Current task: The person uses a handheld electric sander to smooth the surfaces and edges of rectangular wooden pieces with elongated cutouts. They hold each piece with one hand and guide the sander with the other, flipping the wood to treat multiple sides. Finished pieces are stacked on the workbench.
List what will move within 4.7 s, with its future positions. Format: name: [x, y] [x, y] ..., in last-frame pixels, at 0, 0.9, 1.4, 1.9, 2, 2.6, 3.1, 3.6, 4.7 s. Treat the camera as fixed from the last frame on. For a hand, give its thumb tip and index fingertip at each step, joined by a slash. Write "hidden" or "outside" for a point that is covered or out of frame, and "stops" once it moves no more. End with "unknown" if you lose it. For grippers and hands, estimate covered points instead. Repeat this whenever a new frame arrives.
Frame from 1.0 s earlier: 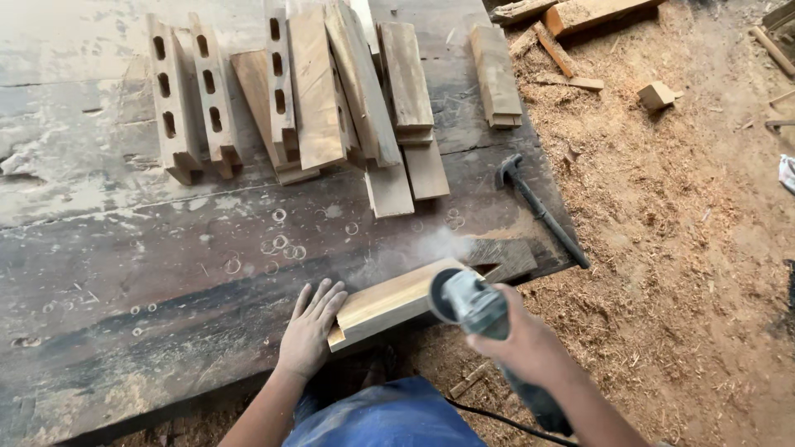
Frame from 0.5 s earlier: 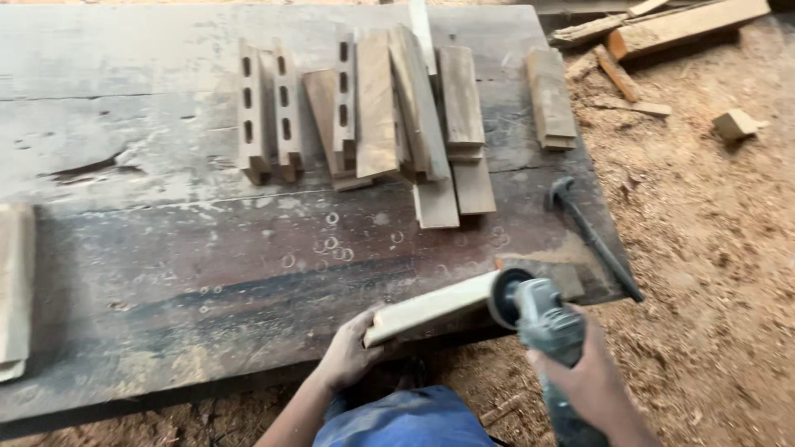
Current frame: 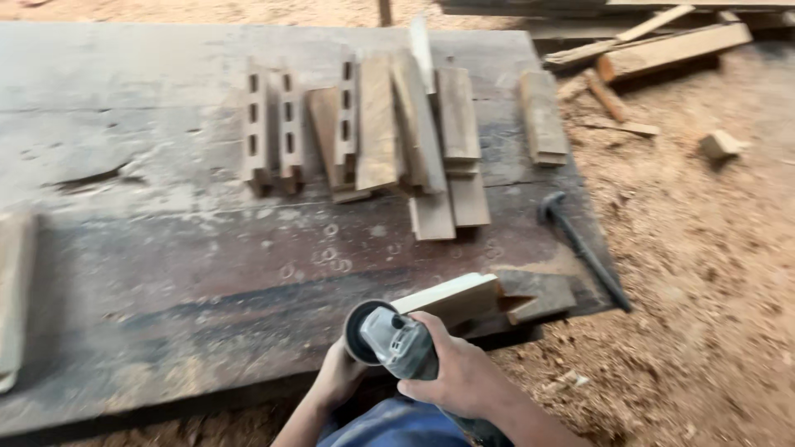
teal and silver electric sander: [414, 355] [518, 357] [436, 350] [406, 346] [432, 348] [522, 365] [448, 317] [400, 321] [495, 317]
pale rectangular wooden board: [430, 302] [403, 328] [419, 315] [419, 314] [414, 319] [426, 307] [428, 295] [431, 295] [422, 302]
left hand: [381, 353]/[382, 334] [346, 329]/[339, 310] [312, 296]/[362, 307] [322, 300]/[359, 308] [321, 301]/[353, 310] [356, 301]/[375, 303] [354, 298]/[378, 298] [357, 299]/[381, 299] [353, 305]/[374, 304]
right hand: [406, 388]/[419, 312] [501, 356]/[540, 317] [415, 360]/[454, 312] [387, 359]/[426, 306] [412, 357]/[453, 311] [499, 362]/[537, 329] [427, 322]/[463, 276] [384, 337]/[415, 281] [474, 320]/[515, 287]

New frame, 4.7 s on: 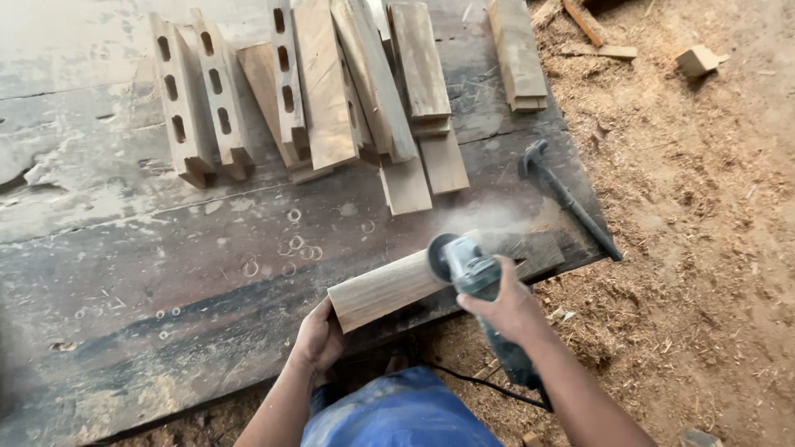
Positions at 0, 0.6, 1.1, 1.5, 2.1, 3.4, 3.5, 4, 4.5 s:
teal and silver electric sander: [483, 293] [383, 326] [397, 326] [428, 324] [496, 306] [433, 313] [397, 320] [466, 297] [481, 312]
pale rectangular wooden board: [405, 281] [411, 276] [410, 276] [406, 278] [397, 284] [403, 283] [406, 284] [389, 288] [389, 285]
left hand: [333, 295]/[355, 290] [296, 282]/[354, 279] [299, 281]/[358, 279] [296, 282]/[356, 281] [296, 289]/[346, 290] [298, 291]/[349, 295] [299, 290]/[350, 294] [328, 299]/[342, 298] [331, 299]/[336, 298]
right hand: [462, 300]/[501, 258] [365, 347]/[395, 282] [378, 349]/[409, 287] [407, 345]/[438, 286] [469, 311]/[507, 276] [415, 328]/[448, 285] [385, 342]/[415, 289] [449, 305]/[483, 271] [462, 323]/[496, 287]

